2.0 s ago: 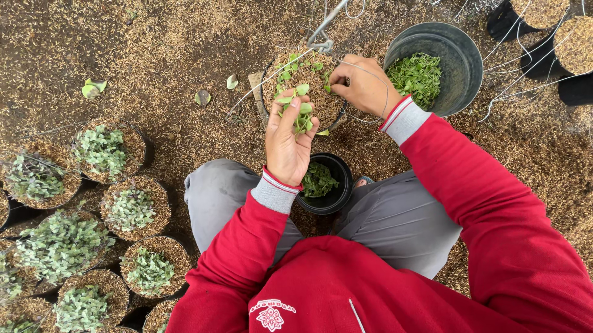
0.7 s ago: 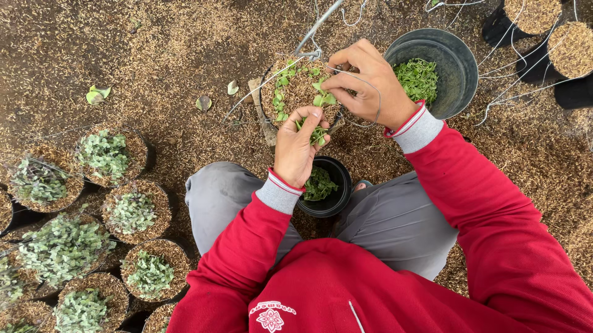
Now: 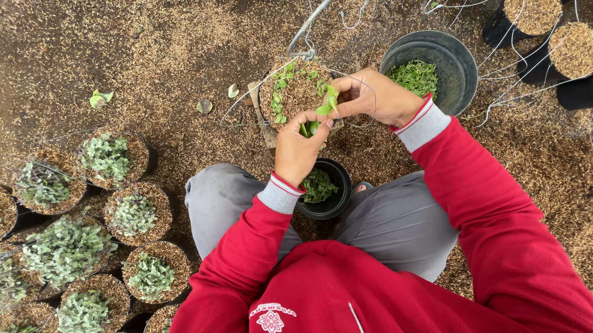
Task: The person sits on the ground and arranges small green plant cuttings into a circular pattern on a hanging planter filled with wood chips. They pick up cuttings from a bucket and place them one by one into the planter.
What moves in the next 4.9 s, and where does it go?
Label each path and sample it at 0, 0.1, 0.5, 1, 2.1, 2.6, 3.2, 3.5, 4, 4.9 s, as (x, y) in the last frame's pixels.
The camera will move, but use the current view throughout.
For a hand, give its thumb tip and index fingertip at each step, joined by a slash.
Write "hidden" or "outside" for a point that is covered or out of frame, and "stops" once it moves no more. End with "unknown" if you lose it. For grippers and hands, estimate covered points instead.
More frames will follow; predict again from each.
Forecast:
bunch of green cuttings: (309, 130) (308, 129) (300, 128) (296, 124) (300, 118) (305, 112) (297, 115) stops
broad-leaved green cutting: (328, 102) (331, 97) (334, 92) (333, 90) (327, 98) (328, 98) hidden hidden hidden hidden
small green cutting: hidden hidden hidden hidden hidden (312, 123) (320, 111) (322, 100) (331, 100) (327, 83)
left hand: (330, 122)/(327, 121) (329, 121)/(326, 122) (314, 112)/(316, 112) (299, 106)/(303, 103) (265, 100)/(297, 96) (260, 100)/(294, 89) (263, 101)/(291, 93) (261, 101)/(288, 92) (267, 100)/(284, 87) (271, 101)/(288, 87)
right hand: (333, 114)/(327, 109) (335, 108)/(329, 104) (340, 101)/(335, 96) (336, 100)/(338, 89) (334, 105)/(334, 94) (333, 142)/(325, 135) (327, 113)/(325, 105) (330, 104)/(332, 94) (339, 104)/(334, 94) (331, 103)/(331, 99)

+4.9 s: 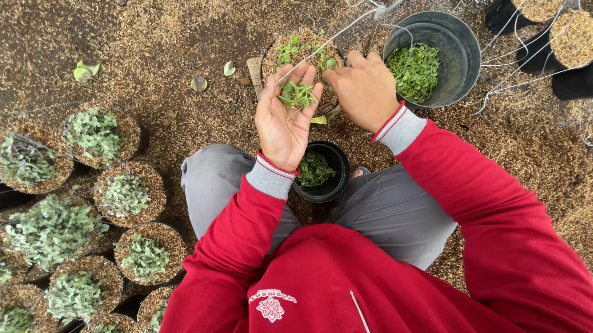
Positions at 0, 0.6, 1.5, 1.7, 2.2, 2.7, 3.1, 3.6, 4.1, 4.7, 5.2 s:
bunch of green cuttings: (296, 95) (295, 94) (322, 111) (313, 110) (312, 106) (310, 105) (289, 97) (290, 98) (291, 99) (294, 97) (299, 94)
small leafy green cutting: hidden hidden (338, 94) (332, 96) (331, 90) (328, 78) (328, 73) (325, 74) (325, 75) (327, 63) (329, 64)
left hand: (271, 82)/(290, 67) (267, 80)/(295, 66) (310, 95)/(316, 89) (309, 93)/(313, 91) (307, 90)/(313, 85) (296, 84)/(307, 78) (267, 82)/(282, 69) (266, 83)/(285, 70) (265, 83)/(286, 73) (266, 83)/(288, 71) (279, 84)/(304, 66)
right hand: (333, 87)/(333, 82) (309, 122)/(302, 115) (322, 99)/(318, 73) (324, 101)/(317, 76) (326, 97)/(320, 76) (333, 85)/(333, 77) (334, 95)/(333, 93) (332, 94)/(335, 93) (332, 95)/(335, 93) (327, 97)/(333, 95) (310, 113)/(298, 103)

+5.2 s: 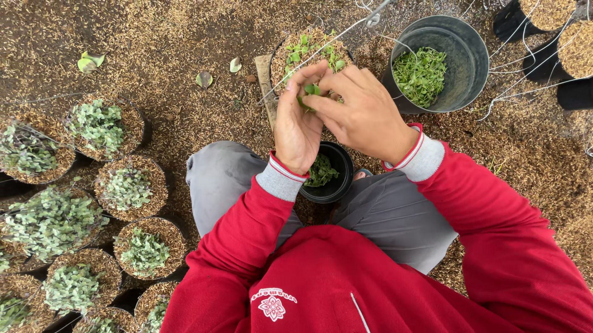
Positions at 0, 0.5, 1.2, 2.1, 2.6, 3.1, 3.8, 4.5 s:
bunch of green cuttings: (309, 94) (318, 101) (324, 105) (303, 108) (302, 107) (297, 104) (305, 102) (293, 99)
long-stemmed green cutting: (311, 90) (319, 90) (330, 77) (341, 98) (349, 94) (346, 85) (330, 103) (319, 107)
left hand: (289, 83)/(315, 66) (286, 79)/(322, 69) (312, 93)/(319, 89) (325, 96)/(322, 98) (324, 98)/(325, 98) (319, 96)/(318, 97) (281, 90)/(294, 86) (276, 90)/(291, 80)
right hand: (320, 114)/(308, 103) (331, 100)/(327, 94) (356, 78)/(355, 68) (339, 102)/(335, 88) (340, 102)/(338, 82) (354, 89)/(349, 75) (335, 104)/(333, 100) (328, 109)/(330, 107)

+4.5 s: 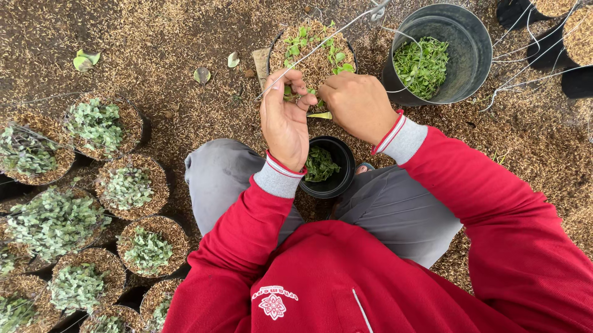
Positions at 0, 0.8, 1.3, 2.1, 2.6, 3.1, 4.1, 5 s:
bunch of green cuttings: (293, 93) (306, 99) (317, 100) hidden hidden hidden hidden hidden
thin green cutting: hidden hidden hidden (323, 79) (339, 76) (338, 84) (341, 84) (325, 91)
left hand: (275, 83)/(290, 73) (280, 82)/(298, 60) (288, 82)/(308, 62) (324, 93)/(324, 86) (320, 87)/(319, 75) (319, 89)/(320, 82) (310, 85)/(314, 79) (318, 118)/(311, 96)
right hand: (329, 102)/(331, 100) (322, 101)/(316, 92) (325, 97)/(319, 88) (332, 93)/(329, 73) (336, 92)/(340, 85) (332, 96)/(342, 78) (332, 88)/(339, 71) (323, 84)/(326, 81)

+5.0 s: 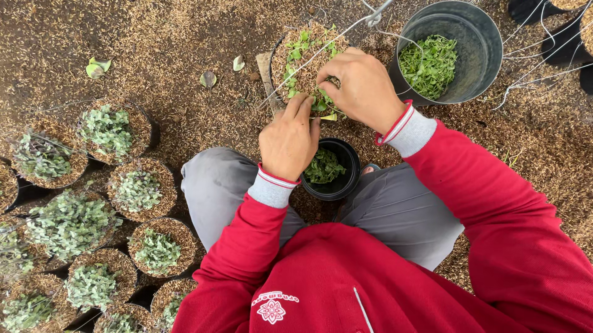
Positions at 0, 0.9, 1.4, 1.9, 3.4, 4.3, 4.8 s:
left hand: (318, 120)/(311, 98) (322, 121)/(307, 100) (320, 121)/(309, 98) (324, 122)/(323, 94) (402, 158)/(406, 151) (390, 148)/(398, 141) (331, 113)/(346, 104)
right hand: (322, 86)/(325, 83) (325, 91)/(322, 93) (319, 97)/(322, 94) (338, 129)/(339, 120) (394, 104)/(403, 107) (337, 172)/(339, 170) (365, 180)/(359, 176)

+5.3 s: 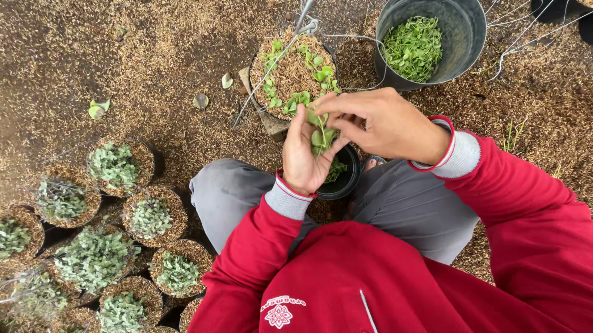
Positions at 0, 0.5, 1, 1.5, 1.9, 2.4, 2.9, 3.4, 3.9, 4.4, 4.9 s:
bunch of leafy green cuttings: (321, 134) (316, 135) (321, 129) (316, 116) (294, 126) (288, 127) (296, 124) (297, 126) (289, 125) (308, 144) (326, 163)
round-leaved green cutting: hidden hidden (322, 115) (327, 112) (317, 103) (325, 95) (331, 100) (350, 103) (339, 87) (301, 80) (289, 90)
left hand: (297, 105)/(332, 93) (300, 108)/(332, 101) (310, 111)/(324, 105) (303, 106)/(303, 103) (309, 109)/(302, 105) (307, 110)/(300, 105) (319, 110)/(316, 106) (320, 113)/(320, 110) (302, 107)/(307, 107) (316, 143)/(331, 144) (317, 139)/(335, 140)
right hand: (337, 126)/(317, 110) (325, 125)/(318, 117) (337, 113)/(325, 105) (343, 110)/(325, 99) (336, 103)/(331, 94) (337, 94)/(339, 83) (325, 119)/(317, 84) (332, 113)/(321, 95) (334, 92)/(327, 79) (288, 85)/(284, 69) (295, 93)/(287, 82)

